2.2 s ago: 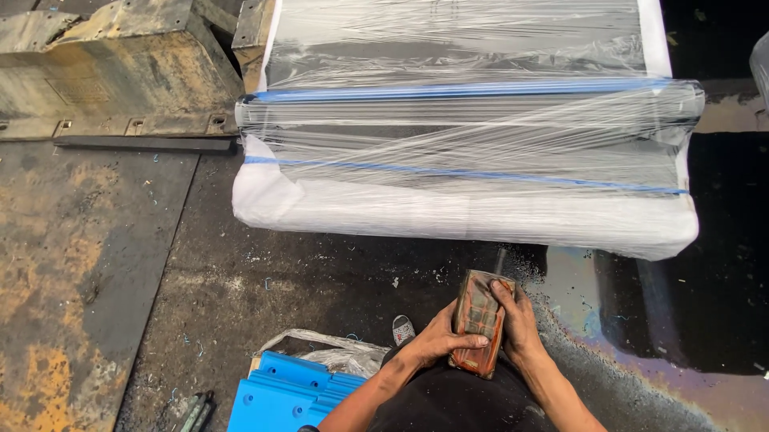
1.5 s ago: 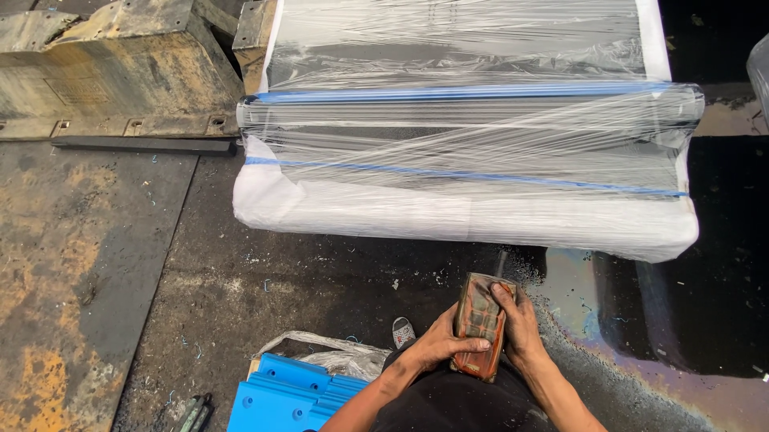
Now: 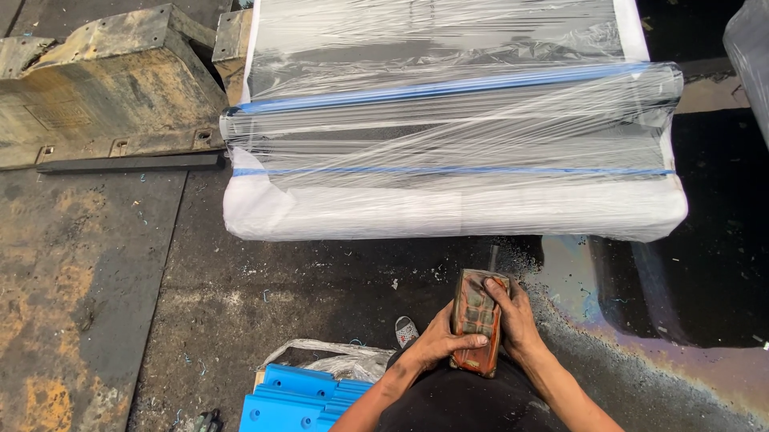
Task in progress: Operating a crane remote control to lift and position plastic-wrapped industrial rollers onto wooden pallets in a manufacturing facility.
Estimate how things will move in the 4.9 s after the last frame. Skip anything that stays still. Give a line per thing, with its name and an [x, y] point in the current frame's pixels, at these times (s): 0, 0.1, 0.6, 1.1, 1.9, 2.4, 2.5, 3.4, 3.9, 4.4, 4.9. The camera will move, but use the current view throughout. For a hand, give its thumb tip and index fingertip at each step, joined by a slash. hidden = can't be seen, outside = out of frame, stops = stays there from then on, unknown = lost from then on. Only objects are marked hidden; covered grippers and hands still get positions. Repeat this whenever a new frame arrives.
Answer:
orange crane remote control: [478, 322] [478, 321] [478, 323] [476, 325] [474, 324] [474, 329] [477, 329] [474, 328] [478, 329] [484, 327] [493, 308]
left hand: [481, 343]/[473, 302] [481, 341]/[473, 302] [480, 342]/[474, 303] [480, 344]/[473, 304] [477, 344]/[470, 303] [478, 349]/[470, 307] [480, 350]/[473, 306] [476, 347]/[467, 307] [455, 339]/[444, 309] [468, 255]/[473, 236] [491, 340]/[485, 277]
right hand: [490, 283]/[488, 276] [491, 283]/[494, 275] [491, 286]/[502, 278] [488, 287]/[485, 279] [484, 297]/[501, 278] [476, 303]/[479, 283] [477, 303]/[482, 284] [473, 303]/[476, 284] [479, 304]/[485, 283] [487, 305]/[495, 283] [504, 287]/[509, 271]

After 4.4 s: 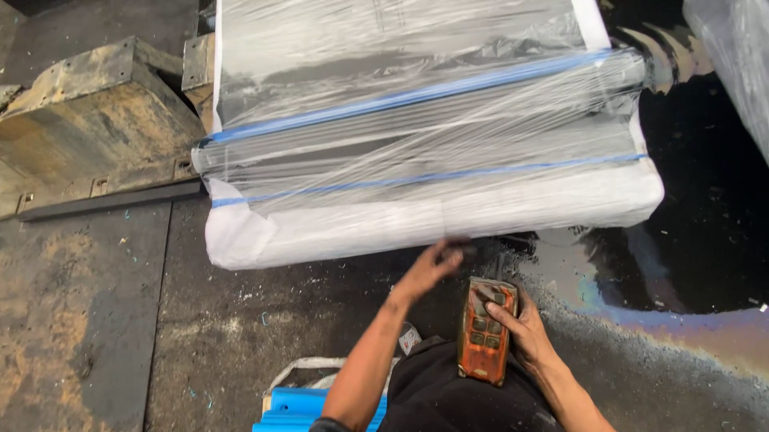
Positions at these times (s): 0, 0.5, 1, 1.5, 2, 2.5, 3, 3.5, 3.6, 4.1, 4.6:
orange crane remote control: [488, 331] [495, 311] [494, 313] [492, 313] [483, 309] [482, 308] [484, 305] [483, 306] [483, 306] [480, 308] [483, 312]
left hand: [463, 261]/[467, 240] [496, 345]/[484, 280] [494, 347]/[482, 282] [494, 347]/[481, 278] [489, 337]/[476, 275] [487, 335]/[472, 280] [479, 316]/[477, 283] [484, 320]/[477, 283] [484, 320]/[479, 284] [479, 324]/[474, 285] [483, 332]/[478, 287]
right hand: [489, 309]/[494, 285] [503, 289]/[507, 271] [500, 291]/[505, 273] [497, 291]/[502, 271] [486, 287]/[492, 266] [483, 283]/[486, 263] [485, 281]/[488, 262] [486, 285]/[489, 264] [486, 286]/[488, 265] stops

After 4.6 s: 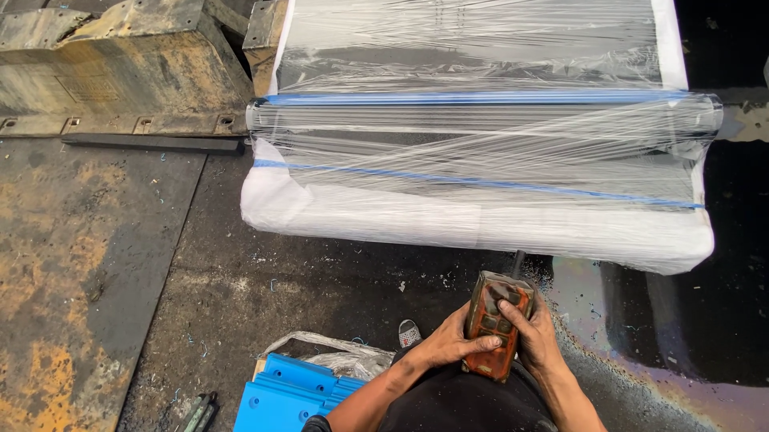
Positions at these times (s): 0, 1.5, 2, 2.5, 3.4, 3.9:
orange crane remote control: [496, 326] [495, 330] [499, 327] [513, 317] [512, 297] [480, 263]
left hand: [495, 346]/[495, 300] [497, 345]/[494, 311] [500, 343]/[497, 305] [509, 337]/[506, 296] [504, 314]/[499, 276] [480, 285]/[472, 246]
right hand: [503, 306]/[507, 286] [512, 299]/[506, 288] [513, 297]/[507, 288] [535, 290]/[529, 283] [518, 269]/[520, 250] [472, 250]/[484, 222]

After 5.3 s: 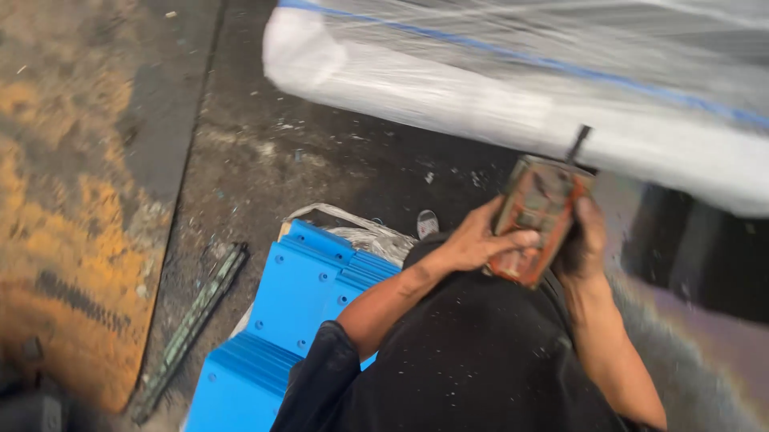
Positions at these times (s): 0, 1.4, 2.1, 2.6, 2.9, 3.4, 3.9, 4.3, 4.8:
orange crane remote control: [537, 221] [512, 249] [516, 242] [517, 244] [513, 246] stops
left hand: [532, 242]/[531, 205] [517, 263]/[509, 230] [518, 257]/[511, 223] [520, 259]/[512, 226] [517, 260]/[509, 227] [515, 262]/[507, 231] [511, 257]/[503, 223] [507, 256]/[498, 225] [510, 258]/[503, 228]
right hand: [584, 202]/[561, 175] [534, 215]/[523, 207] [538, 207]/[525, 196] [537, 209]/[525, 199] [535, 211]/[523, 201] [532, 214]/[520, 204] [526, 209]/[516, 201] [521, 207]/[512, 197] [528, 211]/[516, 202]

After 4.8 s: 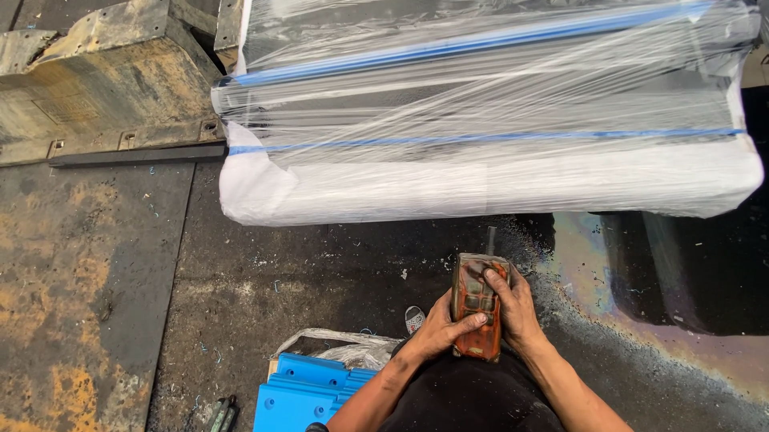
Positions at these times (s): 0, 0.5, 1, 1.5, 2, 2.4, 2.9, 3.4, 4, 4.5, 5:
right hand: [491, 273]/[482, 264] [490, 277]/[483, 267] [490, 277]/[482, 269] [490, 279]/[484, 269] [490, 277]/[484, 267] [477, 293]/[481, 269] [479, 284]/[480, 264] stops

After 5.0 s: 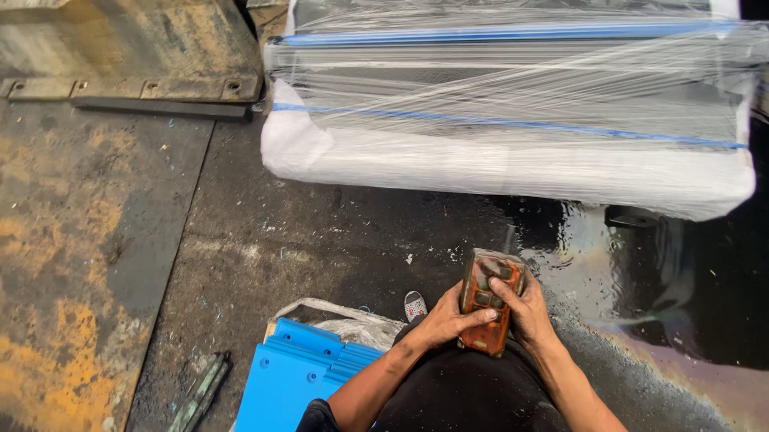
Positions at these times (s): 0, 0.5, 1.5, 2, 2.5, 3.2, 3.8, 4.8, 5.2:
right hand: [494, 283]/[496, 264] [503, 274]/[503, 258] [491, 281]/[490, 263] [490, 282]/[489, 262] [491, 284]/[492, 263] [507, 273]/[496, 264] [507, 277]/[499, 264] stops

